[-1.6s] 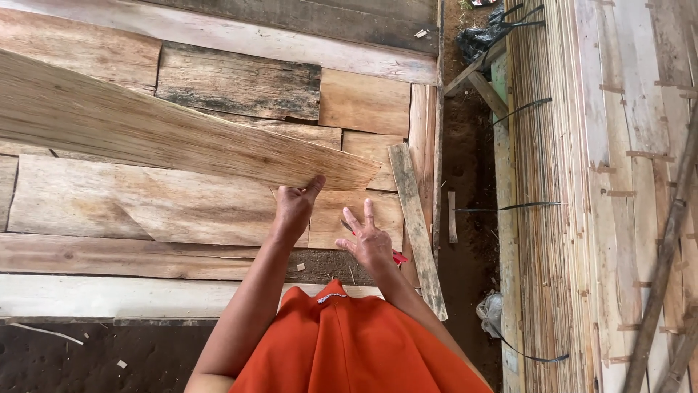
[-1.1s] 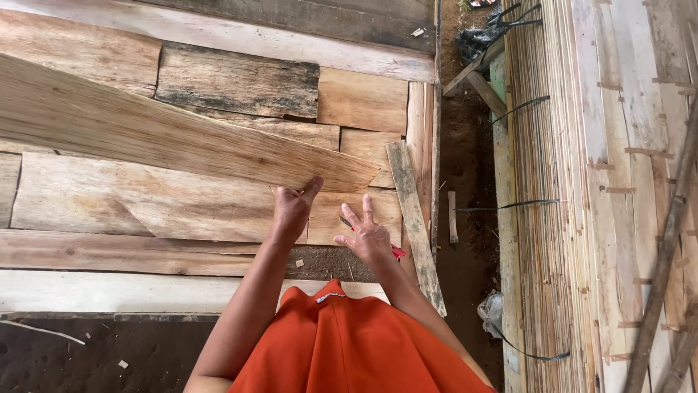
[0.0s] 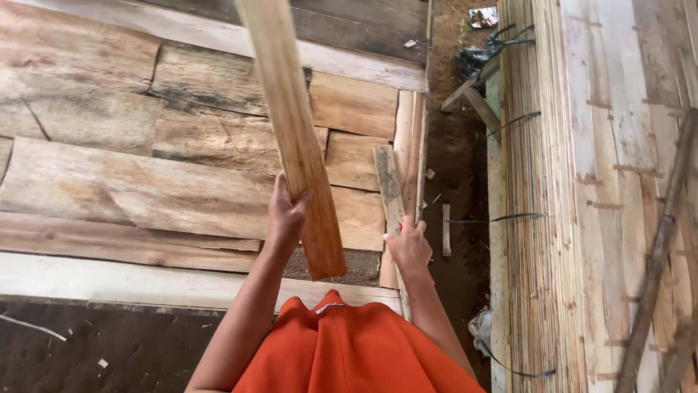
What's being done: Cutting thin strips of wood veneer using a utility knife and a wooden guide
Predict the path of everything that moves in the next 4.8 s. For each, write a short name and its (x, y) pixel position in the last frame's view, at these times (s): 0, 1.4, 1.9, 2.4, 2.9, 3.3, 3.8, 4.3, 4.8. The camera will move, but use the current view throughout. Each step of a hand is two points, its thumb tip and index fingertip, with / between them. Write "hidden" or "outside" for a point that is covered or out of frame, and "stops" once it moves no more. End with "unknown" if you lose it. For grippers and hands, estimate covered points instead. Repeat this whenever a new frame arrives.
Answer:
long pale veneer strip: (286, 104) (397, 200) (435, 263) (452, 282) (442, 274) stops
weathered wooden guide slat: (395, 218) (377, 169) stops
red utility knife: (404, 229) (360, 225) (392, 244) (411, 255) (405, 251) (402, 253) (401, 252) (398, 248) (399, 245)
left hand: (316, 193)/(303, 170) (322, 228)/(314, 232) (342, 261)/(339, 234) (356, 277)/(356, 243) (350, 270)/(350, 238) stops
right hand: (386, 236)/(403, 224) (345, 219)/(351, 196) (379, 252)/(387, 256) (403, 263)/(406, 267) (395, 257)/(397, 261) (390, 258)/(393, 260) (389, 256)/(395, 255) stops

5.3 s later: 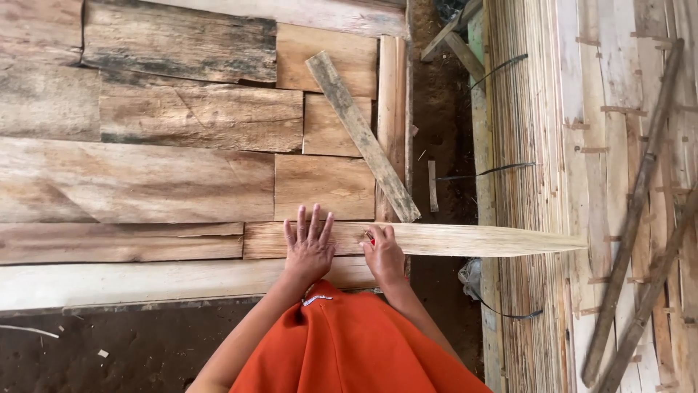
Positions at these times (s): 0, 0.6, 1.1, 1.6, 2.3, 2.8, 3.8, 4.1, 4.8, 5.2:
weathered wooden guide slat: (363, 136) (349, 131) (353, 114) (360, 205) (360, 209) (362, 210) (358, 214) stops
red utility knife: (372, 240) (396, 223) (397, 208) (367, 285) (363, 292) (362, 290) (361, 290) (359, 286) (357, 288) (374, 242)
left hand: (334, 247)/(331, 215) (335, 250)/(342, 220) (338, 248)/(342, 217) (338, 247)/(344, 218) (351, 252)/(348, 220) (351, 252)/(349, 220) (346, 254)/(346, 224) (345, 253)/(350, 227) (348, 261)/(351, 227) (347, 259)/(354, 229)
right hand: (363, 245)/(370, 230) (373, 207)/(384, 192) (385, 199)/(398, 181) (351, 284)/(369, 253) (347, 289)/(367, 257) (347, 290)/(366, 258) (348, 288)/(362, 260) (345, 285)/(359, 258) (340, 287)/(360, 259) (374, 247)/(374, 243)

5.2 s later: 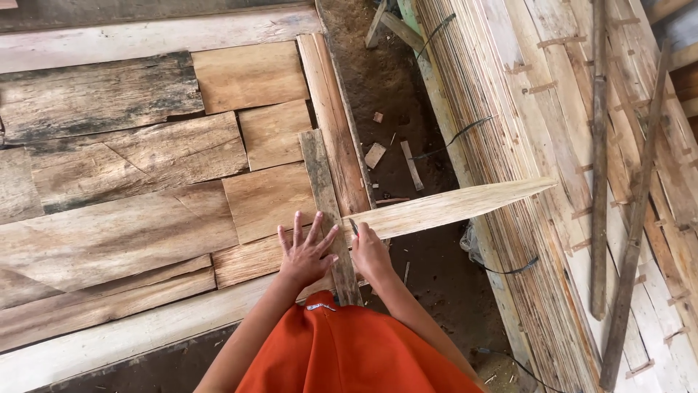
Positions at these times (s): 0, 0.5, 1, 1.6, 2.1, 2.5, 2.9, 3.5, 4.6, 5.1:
red utility knife: (357, 234) (355, 253) (355, 254) (356, 258) (357, 262) (364, 282) hidden hidden (363, 280) (364, 278)
right hand: (357, 239)/(357, 235) (342, 232)/(346, 231) (342, 249)/(349, 238) (352, 261)/(358, 261) (341, 232)/(345, 235) (347, 240)/(347, 242) (352, 258)/(354, 259) (351, 265)/(356, 266) (350, 245)/(351, 243) (352, 263)/(355, 262)

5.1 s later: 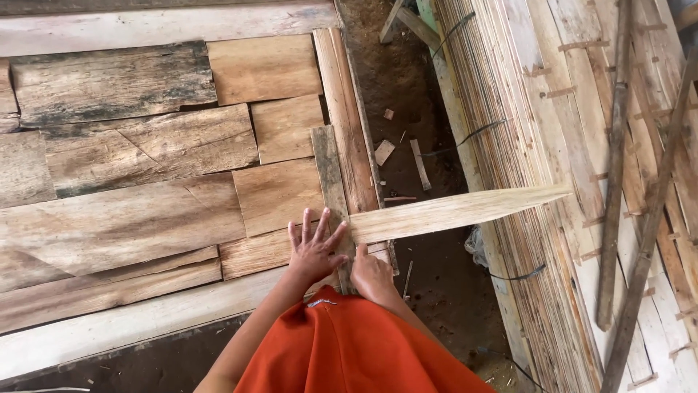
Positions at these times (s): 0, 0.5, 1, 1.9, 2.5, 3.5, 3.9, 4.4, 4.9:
red utility knife: (370, 275) (372, 273) (373, 271) (367, 254) (362, 242) hidden hidden hidden (400, 259)
right hand: (359, 259)/(362, 258) (355, 237)/(359, 236) (350, 223)/(354, 225) (358, 256)/(361, 254) (358, 245)/(363, 246) (352, 242)/(355, 238) (358, 253)/(360, 251) (360, 261)/(364, 261) (416, 230)/(417, 230)

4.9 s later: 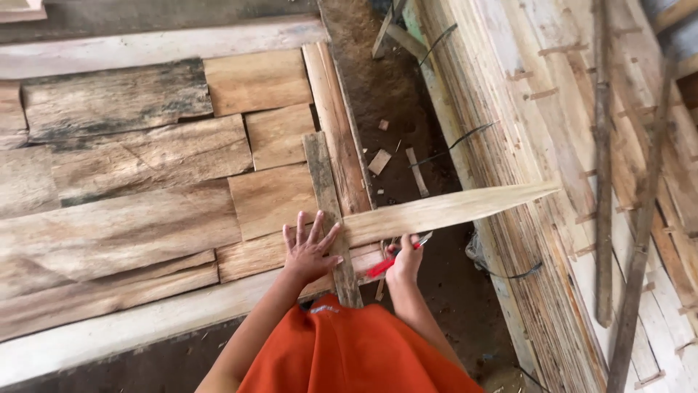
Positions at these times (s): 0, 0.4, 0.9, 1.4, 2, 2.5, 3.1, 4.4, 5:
long pale veneer strip: (406, 218) (422, 215) (437, 221) (432, 216) (422, 215) (417, 219) (389, 202) (322, 204) (325, 207)
weathered wooden guide slat: (332, 217) (329, 211) (326, 214) (327, 215) (327, 217) (335, 213) (300, 195) (198, 152) (198, 152)
red utility knife: (393, 262) (392, 254) (380, 261) (389, 258) (395, 254) (405, 251) (404, 235) (320, 233) (325, 207)
left hand: (339, 261)/(337, 225) (338, 260)/(336, 225) (335, 261)/(334, 227) (334, 261)/(333, 225) (335, 257)/(326, 219) (331, 225)/(324, 203) (292, 218)/(284, 198) (267, 219)/(261, 201) (279, 227)/(268, 218)
right hand: (407, 233)/(409, 233) (409, 222)/(406, 230) (382, 232)/(377, 250) (399, 230)/(395, 240) (411, 223)/(410, 227) (414, 224)/(420, 226) (421, 203)/(423, 208) (310, 238)/(314, 234) (320, 209)/(311, 184)

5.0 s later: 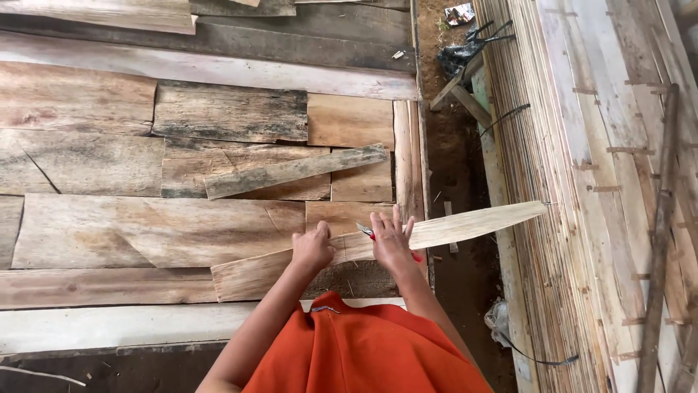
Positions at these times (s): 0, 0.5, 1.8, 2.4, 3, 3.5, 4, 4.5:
long pale veneer strip: (382, 240) (446, 270) (395, 229) (399, 237) stops
red utility knife: (382, 240) (389, 243) (421, 259) (377, 251) (368, 289) stops
left hand: (333, 249)/(326, 238) (342, 237)/(331, 242) (324, 247)/(337, 237) (341, 258)/(332, 225) (341, 261)/(334, 227) stops
right hand: (377, 241)/(373, 216) (389, 242)/(389, 238) (389, 247)/(381, 232) (362, 244)/(375, 244) (348, 245)/(353, 248) (347, 245)/(353, 246) (349, 245)/(352, 245) (353, 251)/(355, 254)

